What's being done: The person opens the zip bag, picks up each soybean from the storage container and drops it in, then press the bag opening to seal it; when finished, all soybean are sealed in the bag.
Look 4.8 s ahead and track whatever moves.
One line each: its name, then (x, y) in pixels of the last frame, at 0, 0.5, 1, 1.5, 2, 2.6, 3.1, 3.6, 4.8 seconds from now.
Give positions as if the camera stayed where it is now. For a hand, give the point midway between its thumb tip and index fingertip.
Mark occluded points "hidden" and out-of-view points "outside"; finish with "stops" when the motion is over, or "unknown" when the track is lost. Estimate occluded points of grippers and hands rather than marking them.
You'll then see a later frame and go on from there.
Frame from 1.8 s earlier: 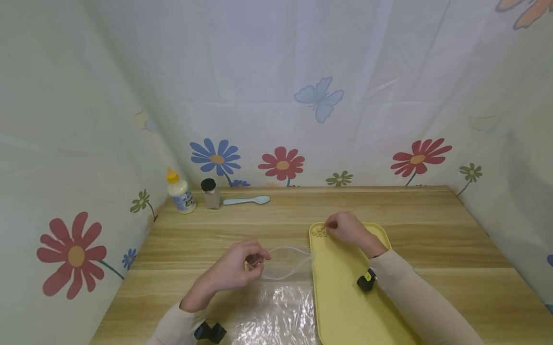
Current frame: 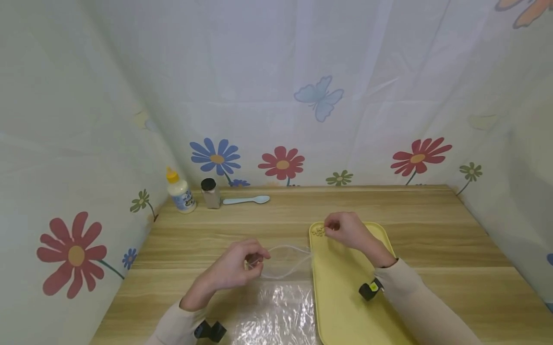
small soybean: (326, 232) (323, 232) (313, 235) (303, 239) (294, 244) (286, 251) hidden hidden hidden
right hand: (319, 228) (316, 228) (307, 230) (297, 237) (290, 245) (282, 251) (276, 252) (283, 244) (304, 227)

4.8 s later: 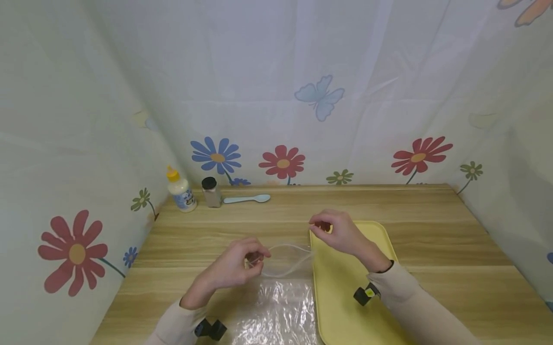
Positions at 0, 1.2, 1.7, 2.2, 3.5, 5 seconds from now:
small soybean: hidden hidden hidden hidden (327, 233) (305, 232)
right hand: (304, 226) (316, 227) (318, 229) (319, 232) (320, 230) (299, 232)

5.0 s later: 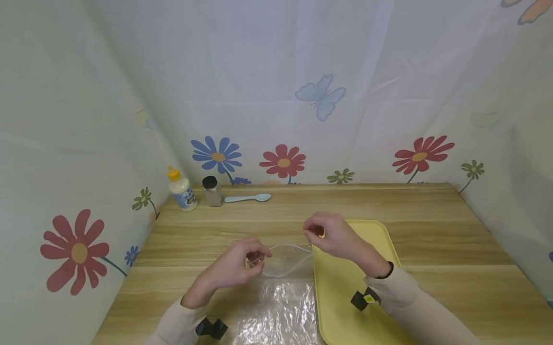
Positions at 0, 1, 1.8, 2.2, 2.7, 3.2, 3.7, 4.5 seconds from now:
small soybean: (305, 231) (285, 248) hidden hidden hidden hidden hidden hidden
right hand: (299, 231) (281, 251) (284, 245) (290, 238) (297, 231) (304, 226) (310, 227) (315, 230)

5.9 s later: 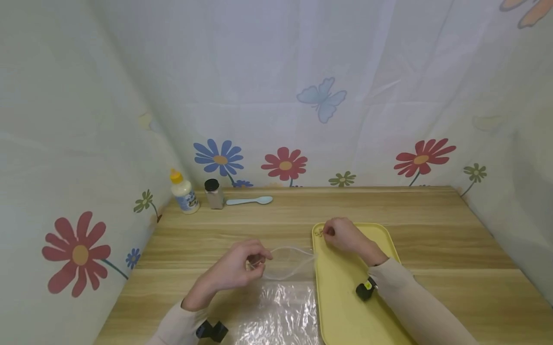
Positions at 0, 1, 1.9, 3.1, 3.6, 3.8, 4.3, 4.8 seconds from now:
small soybean: hidden (321, 234) (311, 237) (293, 247) hidden hidden hidden hidden
right hand: (318, 233) (315, 233) (306, 236) (290, 249) (290, 248) (292, 247) (299, 237) (304, 230)

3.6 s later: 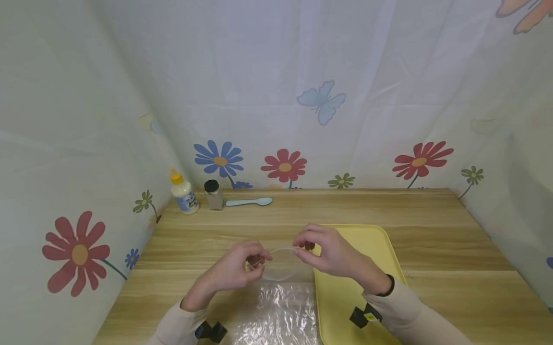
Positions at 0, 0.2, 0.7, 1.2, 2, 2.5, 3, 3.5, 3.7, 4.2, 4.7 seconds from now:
right hand: (289, 248) (291, 248) (298, 238) (303, 231) (310, 229) (313, 232) stops

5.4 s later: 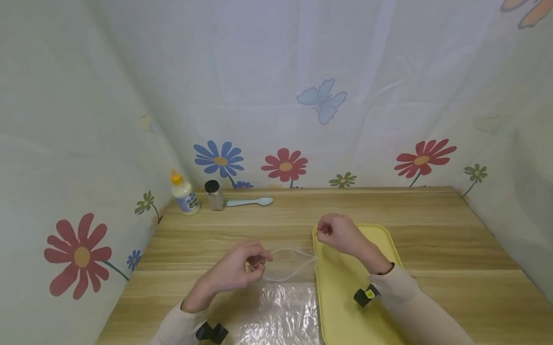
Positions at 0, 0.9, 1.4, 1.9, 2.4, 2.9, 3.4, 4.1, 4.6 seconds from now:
small soybean: (318, 234) (309, 241) (299, 246) (291, 251) (285, 255) hidden hidden hidden hidden
right hand: (313, 231) (304, 240) (295, 246) (287, 252) (281, 257) (284, 251) (290, 242) (301, 231) (311, 226)

